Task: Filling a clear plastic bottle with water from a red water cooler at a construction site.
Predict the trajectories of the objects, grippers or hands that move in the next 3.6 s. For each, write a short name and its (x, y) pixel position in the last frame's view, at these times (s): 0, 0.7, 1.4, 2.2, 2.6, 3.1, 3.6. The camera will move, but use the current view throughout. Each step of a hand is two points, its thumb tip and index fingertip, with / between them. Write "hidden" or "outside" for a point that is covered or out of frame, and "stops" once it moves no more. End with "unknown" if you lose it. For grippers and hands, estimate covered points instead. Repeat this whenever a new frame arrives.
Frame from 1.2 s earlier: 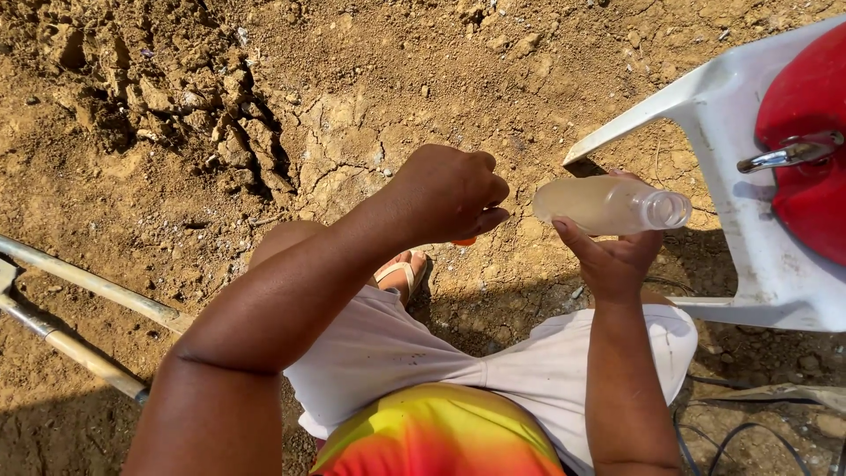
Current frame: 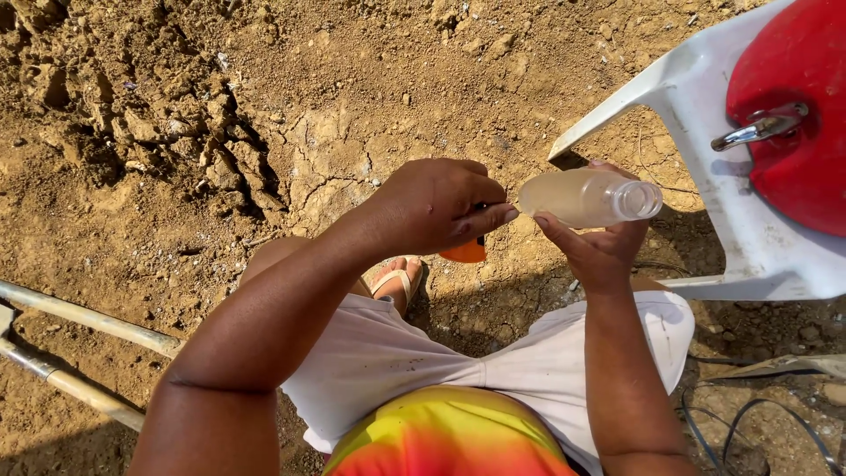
clear plastic bottle: (587, 198) (674, 320) outside hidden outside (642, 190) (591, 202)
orange bottle cap: (463, 250) (470, 260) (486, 267) (487, 273) (488, 276) (471, 287) (468, 295)
left hand: (514, 218)/(487, 219) (523, 234)/(501, 227) (540, 244)/(516, 237) (540, 264)/(511, 254) (542, 259)/(510, 252) (530, 269)/(495, 258) (526, 279)/(493, 268)
right hand: (539, 218)/(597, 169) (571, 265)/(763, 238) (840, 280)/outside unknown

